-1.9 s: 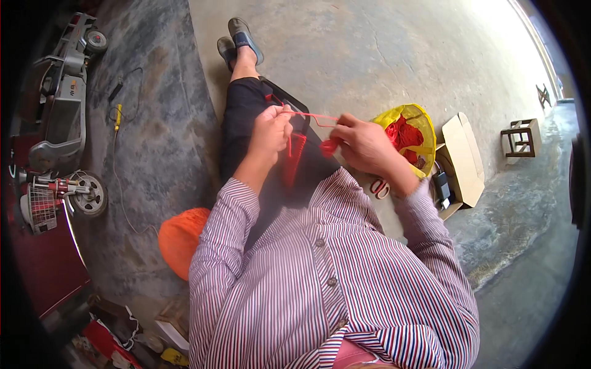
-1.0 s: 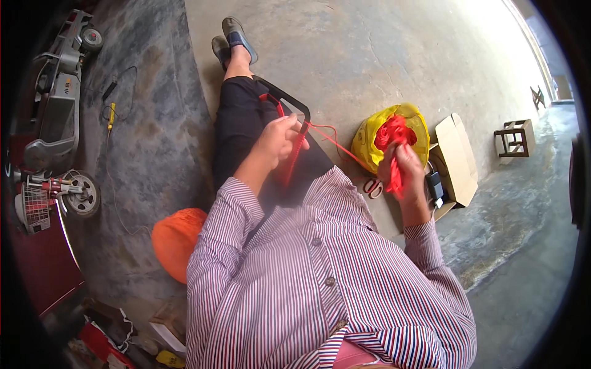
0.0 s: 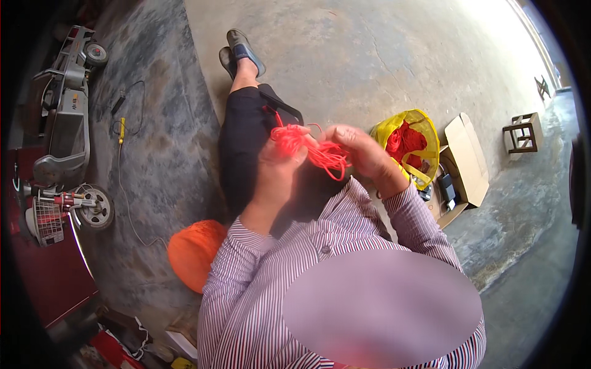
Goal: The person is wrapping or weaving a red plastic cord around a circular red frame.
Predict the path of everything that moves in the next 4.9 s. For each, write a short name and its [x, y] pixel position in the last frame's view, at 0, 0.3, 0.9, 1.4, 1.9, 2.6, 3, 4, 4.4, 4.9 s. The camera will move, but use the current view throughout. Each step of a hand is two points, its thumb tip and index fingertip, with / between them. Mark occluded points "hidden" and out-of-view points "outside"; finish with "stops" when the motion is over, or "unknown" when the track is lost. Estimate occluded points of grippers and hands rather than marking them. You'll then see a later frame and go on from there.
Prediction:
bundle of red plastic cord: [309, 148] [280, 137] [346, 132] [378, 242] [320, 127] [431, 150] [401, 188] [311, 120] [403, 257] [441, 295]
left hand: [304, 146]/[302, 130] [281, 130]/[287, 123] [310, 148]/[302, 135] [312, 146]/[305, 135] [283, 113]/[295, 126] [290, 116]/[296, 130] [299, 128]/[299, 130] [298, 132]/[294, 119] [313, 145]/[305, 135] [303, 131]/[298, 125]
right hand: [330, 134]/[316, 148] [326, 124]/[318, 125] [342, 142]/[344, 133] [408, 258]/[395, 230] [324, 131]/[321, 123] [430, 138]/[418, 142] [399, 180]/[398, 184] [324, 126]/[325, 117] [422, 254]/[401, 242] [454, 296]/[434, 284]

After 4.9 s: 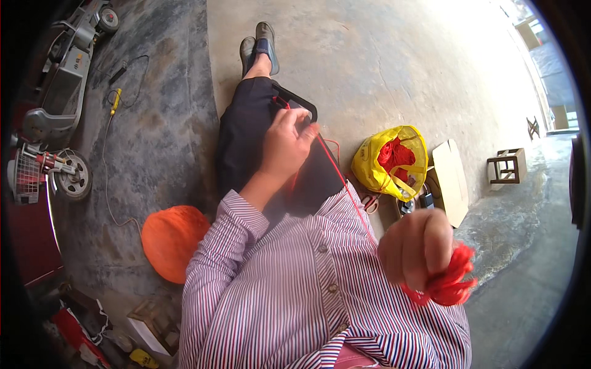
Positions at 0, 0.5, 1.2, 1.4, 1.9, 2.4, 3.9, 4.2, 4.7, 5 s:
bundle of red plastic cord: [443, 277] [309, 131] [408, 184] [390, 169] [300, 125] [335, 107] [313, 116] [325, 128] [400, 179] [392, 165]
left hand: [308, 124]/[305, 118] [290, 106]/[292, 116] [305, 119]/[304, 120] [307, 128]/[304, 130] [295, 112]/[300, 105] [314, 119]/[313, 115] [301, 108]/[294, 114] [322, 109]/[321, 121] [310, 116]/[309, 120] [314, 129]/[308, 126]
right hand: [456, 277]/[436, 266] [316, 130]/[319, 119] [414, 173]/[407, 185] [398, 160]/[386, 168] [339, 120]/[329, 119] [341, 112]/[340, 104] [319, 124]/[316, 105] [329, 127]/[328, 111] [408, 169]/[397, 171] [400, 154]/[386, 153]

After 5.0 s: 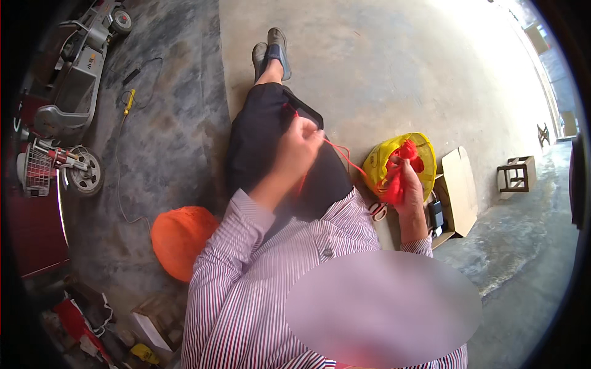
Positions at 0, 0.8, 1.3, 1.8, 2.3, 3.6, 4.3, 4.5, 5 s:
bundle of red plastic cord: [400, 172] [316, 123] [356, 158] [378, 194] [383, 170] [433, 174] [309, 138] [308, 122] [330, 125]
left hand: [324, 134]/[319, 131] [306, 125]/[305, 119] [324, 145]/[317, 131] [326, 144]/[320, 131] [315, 123]/[312, 118] [314, 132]/[313, 131] [312, 132]/[319, 122] [301, 122]/[307, 120] [312, 135]/[311, 126]
right hand: [409, 162]/[395, 160] [317, 132]/[320, 120] [352, 167]/[358, 167] [390, 179]/[370, 182] [368, 176]/[371, 150] [444, 157]/[428, 163] [348, 134]/[334, 130] [325, 133]/[322, 119] [331, 133]/[330, 129]

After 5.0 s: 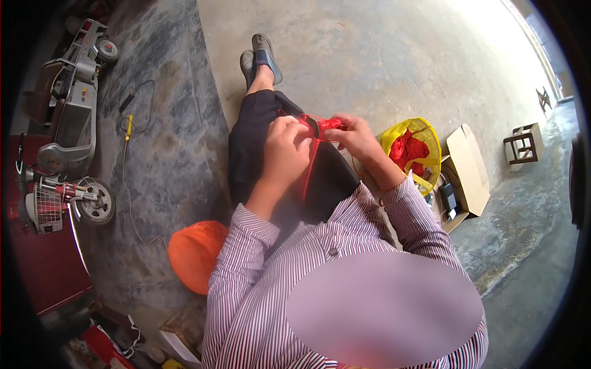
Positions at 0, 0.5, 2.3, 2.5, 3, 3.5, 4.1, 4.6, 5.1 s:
bundle of red plastic cord: [323, 125] [353, 198] [444, 160] [393, 157] [284, 133] [363, 116] [390, 268] [309, 132] [402, 93]
left hand: [306, 139]/[304, 130] [321, 145]/[314, 136] [308, 132]/[307, 133] [327, 154]/[324, 149] [283, 123]/[289, 115] [312, 144]/[306, 135] [312, 133]/[304, 125] [293, 119]/[296, 128] [300, 115]/[305, 130]
right hand: [326, 133]/[324, 129] [358, 190]/[351, 194] [450, 152]/[435, 156] [405, 145]/[391, 149] [341, 121]/[331, 115] [359, 118]/[358, 114] [420, 286]/[402, 257] [318, 137]/[314, 127] [421, 87]/[407, 88]

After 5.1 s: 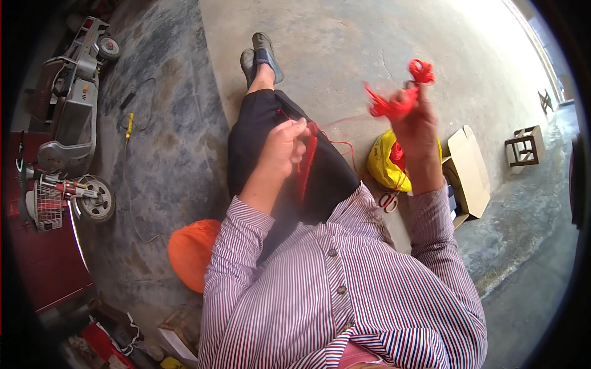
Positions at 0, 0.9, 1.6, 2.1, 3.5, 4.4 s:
bundle of red plastic cord: [404, 94] [308, 145] [374, 110] [377, 152] [340, 119] [384, 168]
left hand: [301, 114]/[306, 130] [310, 148]/[315, 132] [310, 133]/[310, 133] [321, 153]/[325, 156] [304, 120]/[310, 130] [314, 160]/[312, 161]
right hand: [423, 89]/[409, 89] [345, 157]/[318, 166] [386, 116]/[385, 117] [369, 141]/[364, 139] [356, 116]/[347, 109] [391, 161]/[381, 170]

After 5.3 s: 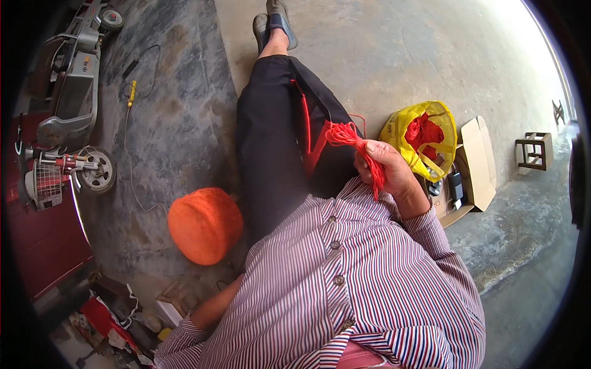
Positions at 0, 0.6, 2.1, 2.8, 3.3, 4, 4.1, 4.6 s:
bundle of red plastic cord: [360, 148] [372, 137] [474, 139] [363, 149] [359, 118] [448, 80] [472, 105] [395, 150]
left hand: [250, 284]/[250, 278] [248, 230]/[251, 226] [336, 130]/[333, 126] [342, 132]/[334, 123] [312, 100]/[315, 101] [319, 99]/[323, 111] [322, 98]/[327, 115] [338, 137]/[334, 136]
right hand: [370, 142]/[365, 158] [383, 134]/[371, 149] [479, 122]/[475, 120] [358, 154]/[353, 147] [368, 127]/[361, 116] [454, 84]/[444, 75] [472, 105]/[466, 100] [400, 150]/[391, 151]

